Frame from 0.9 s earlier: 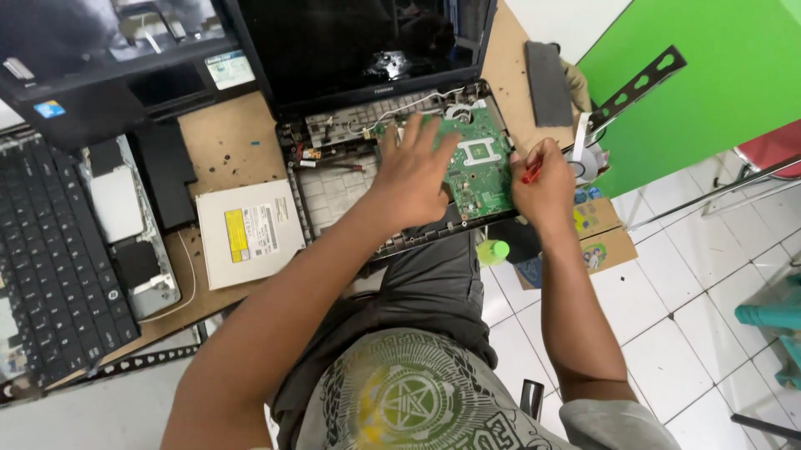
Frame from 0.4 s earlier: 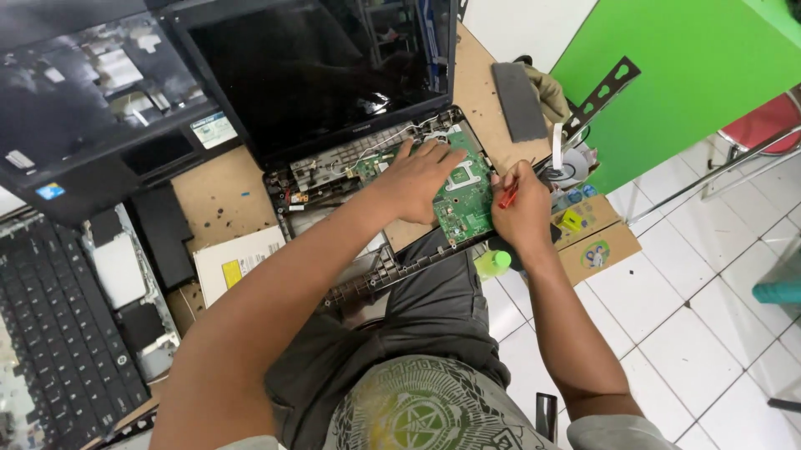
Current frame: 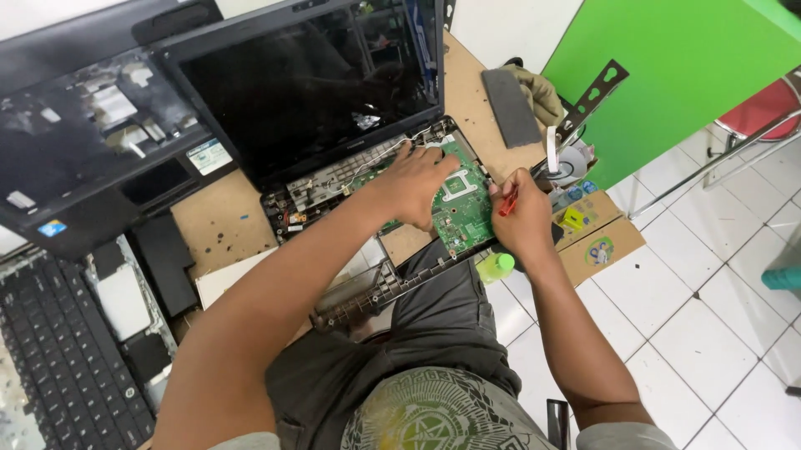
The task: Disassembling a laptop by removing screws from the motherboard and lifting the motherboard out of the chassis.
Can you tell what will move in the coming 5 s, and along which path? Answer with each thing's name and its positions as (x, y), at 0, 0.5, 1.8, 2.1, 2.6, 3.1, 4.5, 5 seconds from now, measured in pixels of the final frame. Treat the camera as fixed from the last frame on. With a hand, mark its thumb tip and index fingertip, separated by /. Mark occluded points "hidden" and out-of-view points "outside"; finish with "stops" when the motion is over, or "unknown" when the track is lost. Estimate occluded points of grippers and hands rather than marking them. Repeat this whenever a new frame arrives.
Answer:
green laptop motherboard: (446, 190) (449, 187) (447, 192) (446, 191) (446, 191) (446, 190) (454, 175) (461, 168)
red-handled screwdriver: (508, 200) (514, 194) (491, 138) (487, 138) (486, 138) (488, 138) stops
left hand: (428, 229)/(457, 166) (430, 223)/(454, 171) (428, 217)/(451, 171) (431, 220)/(448, 171) (428, 220)/(442, 175) (422, 216)/(435, 179) (428, 200)/(440, 168) (439, 200)/(449, 156)
right hand: (489, 190)/(504, 196) (496, 190)/(510, 195) (473, 147)/(488, 147) (469, 147)/(484, 146) (470, 147)/(482, 147) (471, 147)/(483, 147) (477, 149)/(486, 151) (479, 153)/(486, 151)

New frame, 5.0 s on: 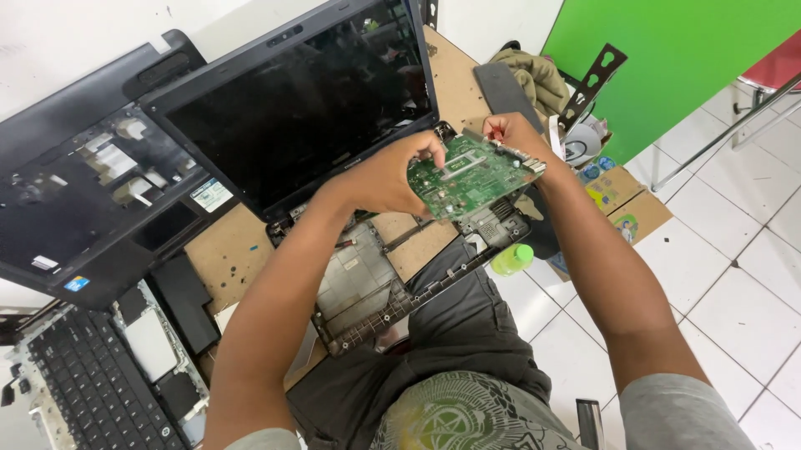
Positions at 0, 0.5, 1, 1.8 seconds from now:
green laptop motherboard: (456, 177) (382, 149) (315, 170) (288, 203)
red-handled screwdriver: (493, 134) (498, 145) (492, 155) (423, 173)
left hand: (437, 213)/(442, 167) (399, 205)/(402, 142) (312, 214)/(322, 183) (281, 226)/(284, 193)
right hand: (479, 150)/(486, 147) (476, 147)/(488, 151) (463, 159)/(472, 154) (380, 172)/(384, 136)

